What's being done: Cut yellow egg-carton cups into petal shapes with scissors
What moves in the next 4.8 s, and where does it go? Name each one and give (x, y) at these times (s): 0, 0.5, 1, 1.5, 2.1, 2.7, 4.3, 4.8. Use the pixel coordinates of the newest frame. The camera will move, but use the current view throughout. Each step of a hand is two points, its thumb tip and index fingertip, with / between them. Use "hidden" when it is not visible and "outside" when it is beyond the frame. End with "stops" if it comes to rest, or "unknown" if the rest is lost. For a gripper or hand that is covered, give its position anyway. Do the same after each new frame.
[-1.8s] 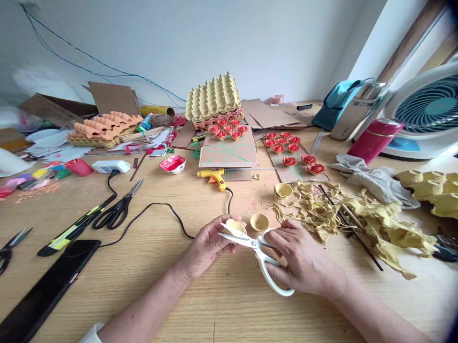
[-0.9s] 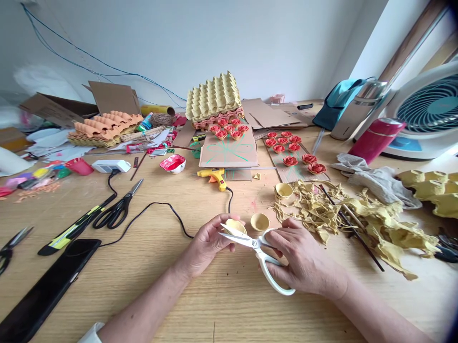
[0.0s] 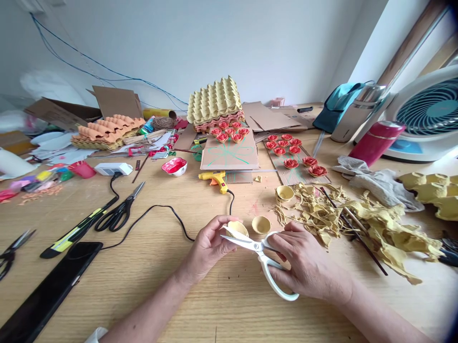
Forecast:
white-handled scissors: (262, 252) (263, 252) (268, 243) (285, 227) (289, 221) (287, 221) (301, 262) (294, 255)
wide yellow egg-carton cup: (237, 230) (235, 228) (230, 225) (227, 226) (223, 221) (205, 209) stops
yellow egg-carton cup: (261, 226) (261, 226) (261, 226) (261, 226) (261, 226) (261, 226) (224, 223) (238, 234)
left hand: (237, 242)/(237, 223) (238, 242)/(235, 221) (230, 235)/(230, 215) (218, 229)/(230, 212) (216, 221)/(226, 210) (205, 214)/(205, 203) (230, 228)/(230, 214) (244, 243)/(244, 225)
right hand: (267, 263)/(277, 262) (268, 259)/(281, 264) (271, 250)/(280, 259) (286, 221)/(276, 245) (295, 210)/(282, 236) (291, 215)/(276, 235) (306, 251)/(291, 268) (299, 249)/(284, 266)

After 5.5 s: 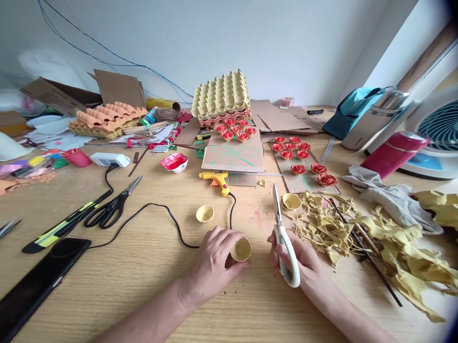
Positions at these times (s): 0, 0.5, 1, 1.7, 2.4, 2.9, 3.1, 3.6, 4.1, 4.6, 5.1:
white-handled scissors: (283, 236) (283, 236) (281, 237) (282, 233) (305, 222) (288, 231) (288, 233) (290, 235) (285, 236) (283, 238) (281, 240)
wide yellow egg-carton cup: (205, 214) (205, 214) (205, 214) (236, 240) (280, 245) (266, 255) (269, 261) (268, 261) (269, 260) (267, 258) (265, 261)
yellow egg-carton cup: (241, 250) (242, 251) (242, 251) (242, 251) (241, 249) (247, 244) (259, 255) (261, 257) (268, 252) stops
left hand: (246, 263)/(248, 240) (228, 239)/(229, 219) (209, 220)/(207, 205) (240, 253)/(241, 227) (244, 266)/(251, 238) (256, 260)/(255, 233) (273, 277)/(268, 246) (274, 280)/(268, 246) (270, 275)/(276, 237) (274, 276)/(274, 241) (268, 269)/(272, 239)
right hand: (275, 245)/(274, 251) (277, 243)/(273, 247) (275, 247)/(269, 247) (267, 261)/(269, 243) (293, 243)/(283, 227) (274, 258)/(270, 236) (277, 263)/(269, 240) (278, 268)/(270, 241) (282, 248)/(268, 243) (282, 254)/(266, 240) (283, 263)/(263, 238)

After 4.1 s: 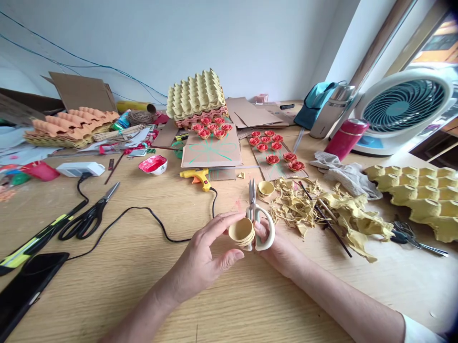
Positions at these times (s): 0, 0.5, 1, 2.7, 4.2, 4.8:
wide yellow egg-carton cup: (243, 237) (241, 237) (240, 239) (241, 240) (239, 231) (234, 234)
yellow egg-carton cup: (240, 231) (240, 230) (239, 232) (189, 215) stops
small yellow egg-carton cup: hidden hidden hidden (235, 239) (214, 220) (228, 238)
left hand: (243, 248)/(247, 217) (246, 249)/(246, 221) (242, 244)/(246, 220) (228, 250)/(243, 227) (220, 231)/(213, 206) (238, 247)/(237, 221)
right hand: (251, 225)/(243, 225) (252, 230)/(241, 223) (252, 237)/(239, 221) unknown

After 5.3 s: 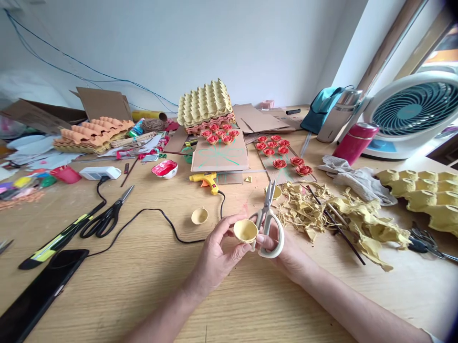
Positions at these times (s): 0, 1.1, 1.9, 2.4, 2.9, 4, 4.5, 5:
white-handled scissors: (268, 218) (265, 227) (263, 232) (293, 204) (283, 210) (264, 232) (253, 245) (280, 210)
wide yellow egg-carton cup: (245, 231) (244, 233) (244, 235) (262, 216) (254, 223) (244, 233) (240, 242) (240, 239)
yellow egg-carton cup: (200, 216) (200, 216) (200, 216) (200, 216) (200, 216) (234, 242) (236, 248) (239, 247)
small yellow egg-carton cup: (243, 237) (241, 236) (239, 238) (227, 221) (185, 210) stops
left hand: (250, 244)/(246, 220) (248, 244)/(246, 223) (248, 244)/(246, 225) (227, 230)/(226, 211) (187, 215)/(184, 204) (246, 257)/(244, 222) (250, 259)/(250, 239) (243, 256)/(248, 225)
right hand: (255, 238)/(253, 227) (248, 249)/(256, 237) (248, 248)/(256, 241) (270, 219)/(278, 213) (264, 228)/(270, 220) (254, 241)/(260, 241) (254, 253)/(254, 251) (261, 228)/(266, 223)

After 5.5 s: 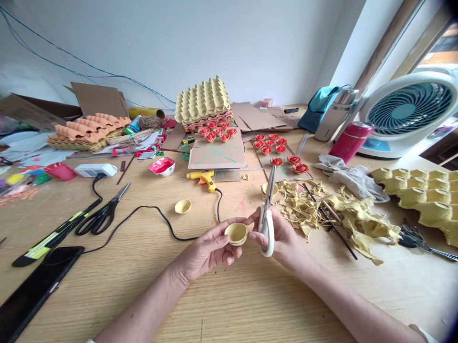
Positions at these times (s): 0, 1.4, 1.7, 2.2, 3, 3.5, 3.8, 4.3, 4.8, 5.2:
white-handled scissors: (268, 213) (263, 215) (258, 226) (261, 222) (259, 223) (261, 225) (264, 225) (258, 226) (254, 236) (248, 239)
wide yellow egg-carton cup: (236, 233) (238, 230) (238, 231) (235, 233) (237, 236) (237, 237) (228, 229) (227, 223) stops
yellow egg-carton cup: (237, 242) (235, 238) (234, 239) (233, 242) (236, 245) (236, 246) (226, 238) (223, 229) (219, 226) (220, 226)
left hand: (230, 237)/(244, 222) (231, 225)/(240, 224) (233, 230)/(240, 230) (228, 228)/(239, 224) (229, 226)/(242, 233) (230, 235)/(245, 233) (219, 223)/(237, 224) (233, 234)/(227, 216) (219, 222)/(230, 217) (224, 228)/(232, 216)
right hand: (250, 235)/(254, 223) (245, 238)/(248, 221) (242, 245)/(250, 234) (245, 246)/(247, 226) (242, 249)/(243, 228) (244, 249)/(245, 229) (252, 238)/(255, 233) (252, 237)/(259, 241) (250, 245)/(255, 242) (248, 251)/(252, 242)

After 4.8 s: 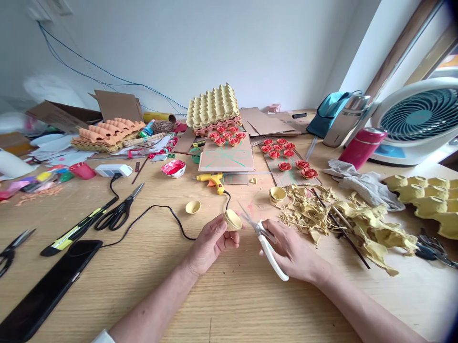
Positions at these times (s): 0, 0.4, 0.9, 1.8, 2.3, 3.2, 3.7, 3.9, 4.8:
left hand: (229, 223)/(240, 219) (235, 229)/(242, 218) (235, 230)/(240, 218) (236, 231)/(235, 214) (239, 234)/(237, 217) (240, 235)/(235, 216) (243, 237)/(234, 218) (243, 236)/(234, 218) (229, 224)/(228, 209)
right hand: (259, 247)/(264, 244) (256, 253)/(260, 244) (258, 254)/(266, 251) (260, 252)/(268, 251) (260, 252)/(263, 241) (260, 255)/(271, 258) (260, 254)/(266, 251) (259, 254)/(267, 252) (262, 248)/(269, 249)

